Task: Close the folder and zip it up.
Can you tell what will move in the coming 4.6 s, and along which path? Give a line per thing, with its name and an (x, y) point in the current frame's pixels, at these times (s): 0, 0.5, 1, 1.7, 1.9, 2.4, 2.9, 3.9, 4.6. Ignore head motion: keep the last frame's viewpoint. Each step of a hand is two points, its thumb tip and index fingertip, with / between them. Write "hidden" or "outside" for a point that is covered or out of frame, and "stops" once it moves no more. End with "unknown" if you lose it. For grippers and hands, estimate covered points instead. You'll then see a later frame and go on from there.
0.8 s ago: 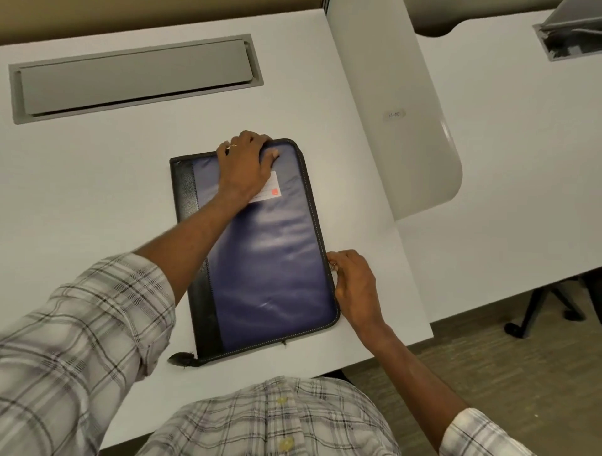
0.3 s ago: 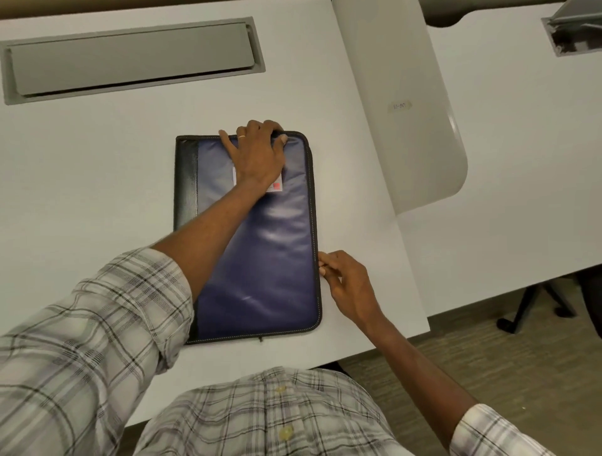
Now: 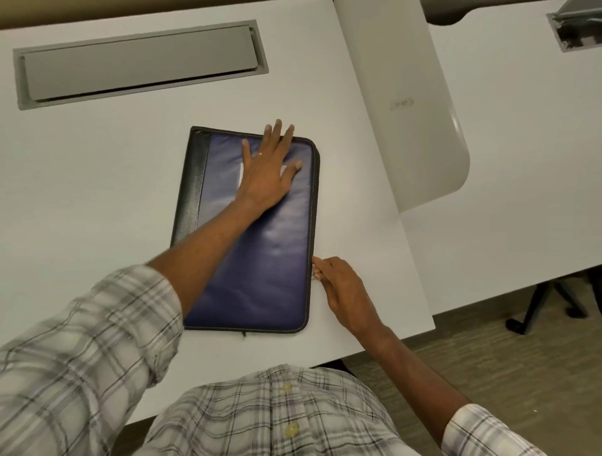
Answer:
blue and black zip folder: (246, 230) (245, 228) (245, 229) (244, 226) (243, 226) (239, 231) (239, 230) (239, 234) (233, 236)
left hand: (293, 164)/(285, 135) (284, 242)/(273, 204) (294, 264)/(276, 207) (299, 258)/(272, 199) (303, 253)/(269, 193) (307, 236)/(264, 183) (305, 235)/(267, 184) (299, 228)/(271, 189) (269, 213)/(255, 187)
right hand: (324, 275)/(314, 259) (331, 302)/(317, 293) (335, 290)/(322, 279) (325, 223)/(321, 223) (327, 235)/(321, 237) (322, 241)/(316, 240) (335, 182)/(330, 184) (228, 118)/(234, 119) (287, 179)/(289, 159)

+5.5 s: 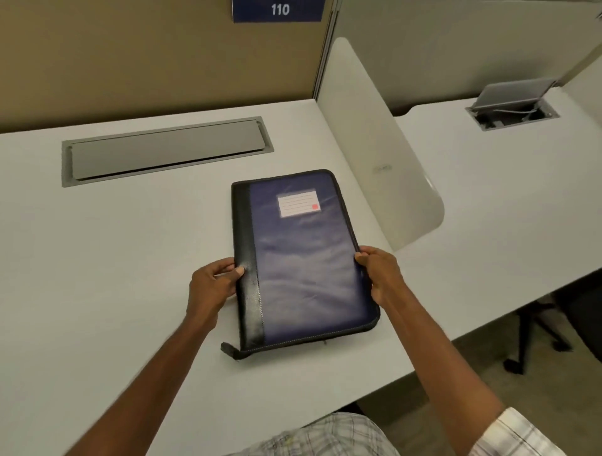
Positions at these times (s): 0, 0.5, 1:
blue and black zip folder: (299, 256) (319, 217) (327, 211)
left hand: (241, 269)/(236, 261) (269, 233)/(260, 227) (286, 229)/(271, 219)
right hand: (358, 261)/(351, 255) (372, 213)/(367, 204) (340, 224)/(352, 209)

